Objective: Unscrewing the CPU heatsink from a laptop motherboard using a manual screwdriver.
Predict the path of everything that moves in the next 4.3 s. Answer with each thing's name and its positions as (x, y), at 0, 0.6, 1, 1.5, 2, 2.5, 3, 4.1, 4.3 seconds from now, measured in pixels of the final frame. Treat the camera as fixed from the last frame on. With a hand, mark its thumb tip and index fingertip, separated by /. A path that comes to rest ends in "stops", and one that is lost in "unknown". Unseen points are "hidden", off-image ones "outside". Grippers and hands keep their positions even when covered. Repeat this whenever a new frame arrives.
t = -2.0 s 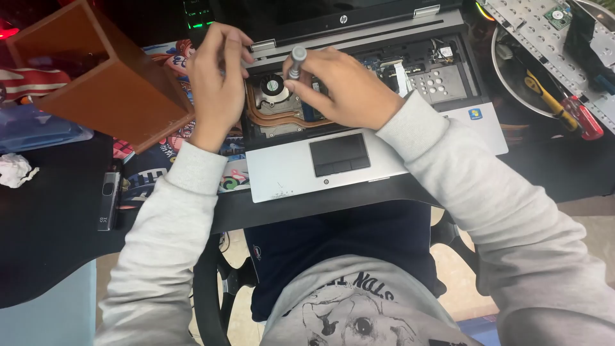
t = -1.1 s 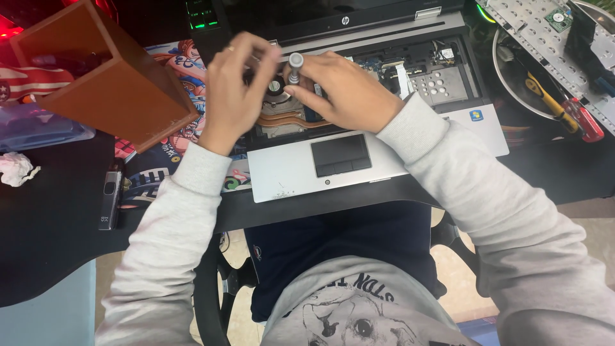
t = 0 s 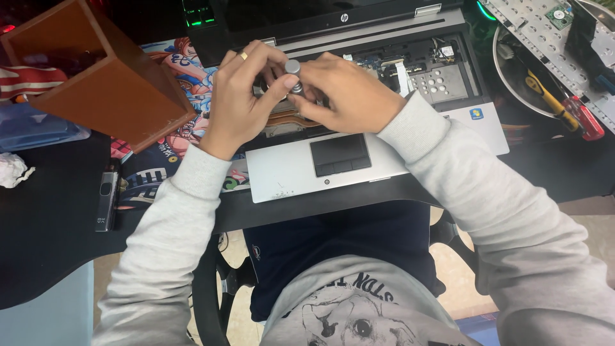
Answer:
silver precision screwdriver: (294, 77) (295, 85) (292, 91) (291, 90) (274, 97) (272, 102) (273, 101) (261, 101) (262, 100)
left hand: (295, 75)/(283, 73) (245, 38)/(258, 54) (252, 46)/(264, 64) (223, 43)/(234, 55) (230, 43)/(242, 56) (267, 78)/(264, 71) (203, 31)/(224, 45) (212, 37)/(231, 47) (213, 36)/(233, 46)
right hand: (290, 100)/(308, 102) (290, 109)/(304, 112) (288, 116)/(314, 115) (288, 116)/(314, 116) (268, 121)/(266, 119) (267, 127)/(272, 122) (269, 123)/(284, 124) (254, 122)/(251, 119) (253, 123)/(250, 121)

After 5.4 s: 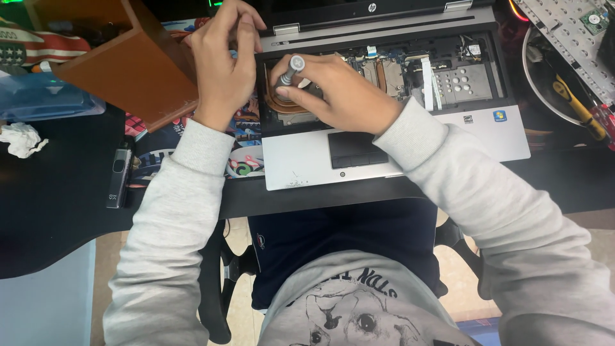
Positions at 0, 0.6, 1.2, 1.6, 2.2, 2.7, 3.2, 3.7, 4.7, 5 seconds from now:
silver precision screwdriver: (291, 72) (308, 75) (334, 71) (343, 72) (361, 73) (370, 68) (375, 62) (395, 51) (412, 22) (414, 18)
right hand: (279, 89)/(274, 89) (297, 95)/(318, 104) (319, 88)/(330, 97) (329, 91)/(334, 96) (348, 95)/(369, 104) (356, 93)/(378, 102) (360, 86)/(366, 92) (381, 77)/(402, 85) (391, 41)/(390, 48) (396, 33)/(393, 37)

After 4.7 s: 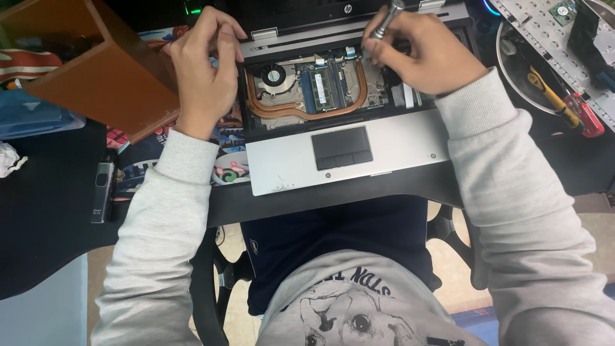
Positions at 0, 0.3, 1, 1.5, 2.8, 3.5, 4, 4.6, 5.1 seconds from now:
silver precision screwdriver: (386, 22) (389, 18) (391, 23) (386, 34) (373, 46) (373, 50) (361, 49) (374, 45) (375, 39)
left hand: (224, 27)/(240, 39) (225, 25)/(240, 39) (223, 26)/(241, 40) (226, 26)/(241, 40) (241, 50)/(253, 61) (248, 58)/(258, 63) (355, 49)/(305, 73) (222, 39)/(237, 82) (222, 65)/(222, 108)
right hand: (368, 42)/(367, 48) (371, 33)/(369, 37) (374, 45)/(372, 50) (372, 58)/(390, 69) (355, 62)/(350, 59) (355, 64)/(354, 61) (347, 63)/(346, 58) (357, 62)/(357, 56) (356, 57)/(393, 69)

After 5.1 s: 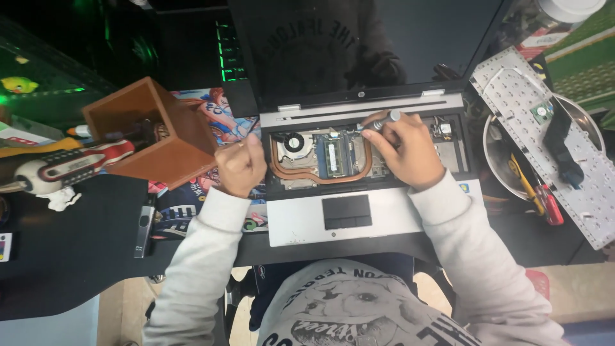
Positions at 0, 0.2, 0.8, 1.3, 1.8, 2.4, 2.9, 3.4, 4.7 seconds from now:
silver precision screwdriver: (383, 122) (383, 119) (382, 120) (377, 122) (351, 119) (344, 125) (343, 125) (346, 121) (351, 129)
left hand: (252, 137)/(249, 167) (250, 135)/(247, 163) (254, 136)/(251, 163) (253, 142)/(253, 158) (243, 141)/(253, 128) (252, 131)/(252, 101) (257, 130)/(268, 134) (259, 127)/(263, 138) (258, 102)/(259, 121)
right hand: (366, 134)/(397, 149) (365, 132)/(398, 147) (362, 135)/(373, 130) (360, 136)/(368, 127) (331, 132)/(330, 137) (325, 134)/(322, 131) (326, 134)/(323, 132) (329, 130)/(336, 139) (334, 140)/(336, 145)

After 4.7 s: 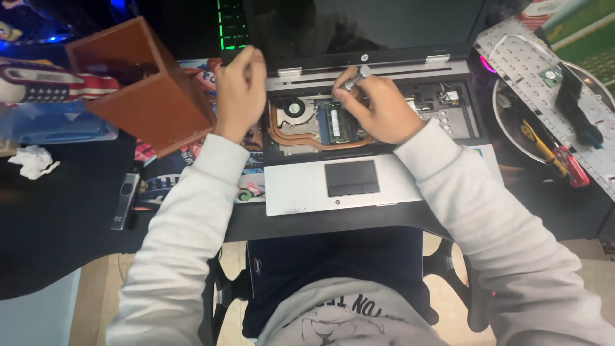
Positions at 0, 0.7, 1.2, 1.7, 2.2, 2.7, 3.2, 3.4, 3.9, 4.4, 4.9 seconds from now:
silver precision screwdriver: (355, 80) (350, 79) (349, 80) (343, 86) (343, 86) (341, 88) (340, 87) (339, 88) stops
left hand: (257, 51)/(257, 76) (269, 62)/(264, 82) (268, 63)/(263, 83) (266, 65)/(261, 85) (267, 66)/(261, 86) (267, 66)/(263, 86) (275, 70)/(270, 86) (276, 70)/(271, 85) (298, 79)/(287, 93) (291, 64)/(286, 90) (269, 61)/(256, 96)
right hand: (337, 92)/(339, 101) (331, 93)/(329, 94) (329, 95)/(326, 94) (326, 101)/(322, 96) (325, 102)/(323, 101) (325, 103)/(322, 100) (324, 101)/(323, 100) (323, 103)/(322, 99) (320, 105)/(320, 100) (318, 105)/(318, 101) (322, 107)/(322, 105)

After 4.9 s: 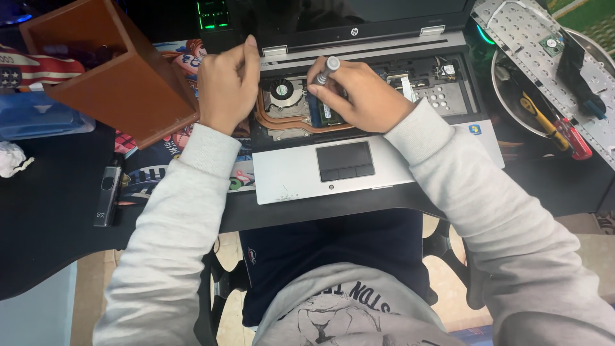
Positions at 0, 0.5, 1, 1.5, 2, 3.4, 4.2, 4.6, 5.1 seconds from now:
silver precision screwdriver: (326, 72) (327, 75) (325, 82) (326, 82) (326, 80) (338, 57) (342, 56) stops
right hand: (310, 89)/(310, 87) (310, 97)/(314, 101) (311, 105)/(312, 108) (315, 107)/(316, 110) (314, 105)/(316, 108) (321, 72)/(317, 70) (324, 74)/(322, 72) (323, 70)/(322, 72) (324, 67)/(324, 71)

